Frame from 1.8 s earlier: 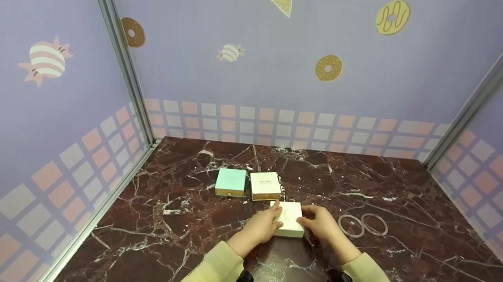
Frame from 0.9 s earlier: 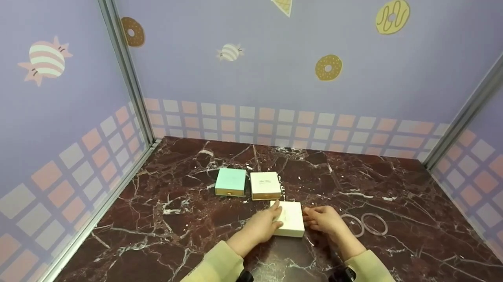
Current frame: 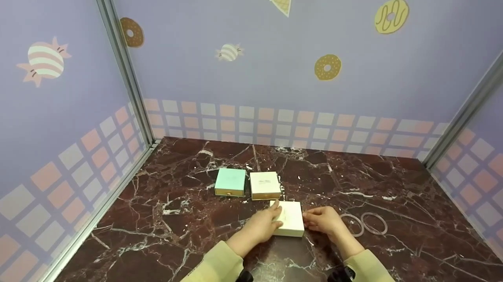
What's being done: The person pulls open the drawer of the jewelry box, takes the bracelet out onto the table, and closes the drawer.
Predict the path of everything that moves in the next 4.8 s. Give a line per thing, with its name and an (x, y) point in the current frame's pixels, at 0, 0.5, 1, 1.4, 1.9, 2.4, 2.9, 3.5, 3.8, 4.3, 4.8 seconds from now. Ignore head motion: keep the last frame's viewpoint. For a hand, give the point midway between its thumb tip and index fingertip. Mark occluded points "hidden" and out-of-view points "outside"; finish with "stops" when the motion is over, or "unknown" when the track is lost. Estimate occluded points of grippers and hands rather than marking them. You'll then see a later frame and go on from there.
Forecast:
right hand: (299, 213) (299, 214) (299, 215) (299, 215) (299, 215) (300, 215) (301, 216) (303, 217) (303, 218) (305, 218) (307, 219)

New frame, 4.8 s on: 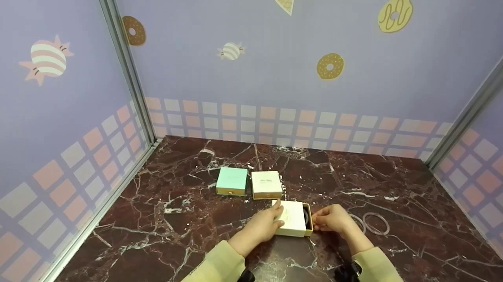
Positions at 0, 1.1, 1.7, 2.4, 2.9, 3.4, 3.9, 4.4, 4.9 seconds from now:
right hand: (309, 218) (317, 219) (321, 219) (325, 219) (327, 219) (328, 219) (328, 219) (328, 217) (329, 208)

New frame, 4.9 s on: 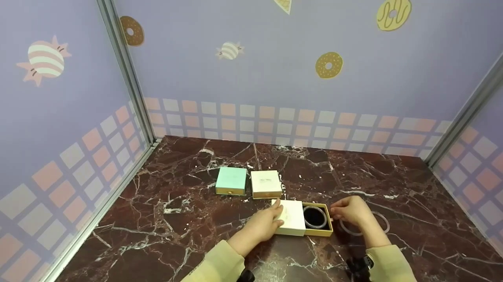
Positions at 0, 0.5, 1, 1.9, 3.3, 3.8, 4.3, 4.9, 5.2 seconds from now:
translucent pale pink bracelet: (314, 218) (314, 218) (314, 218) (313, 218) (316, 218) (316, 218) (317, 217) (321, 214) (325, 212)
right hand: (328, 207) (326, 200) (317, 202) (312, 209) (316, 203) (318, 205) (319, 205) (324, 202) (328, 202)

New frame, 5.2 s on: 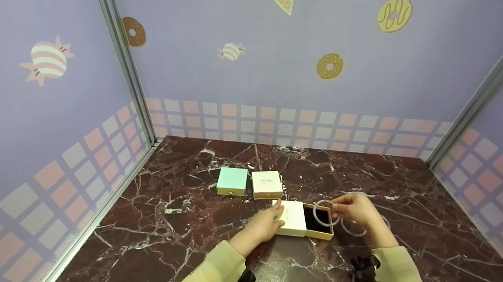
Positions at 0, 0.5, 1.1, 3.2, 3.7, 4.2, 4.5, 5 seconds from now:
translucent pale pink bracelet: (326, 213) (338, 209) (354, 205) hidden hidden (402, 221) stops
right hand: (329, 202) (341, 199) (358, 197) unknown

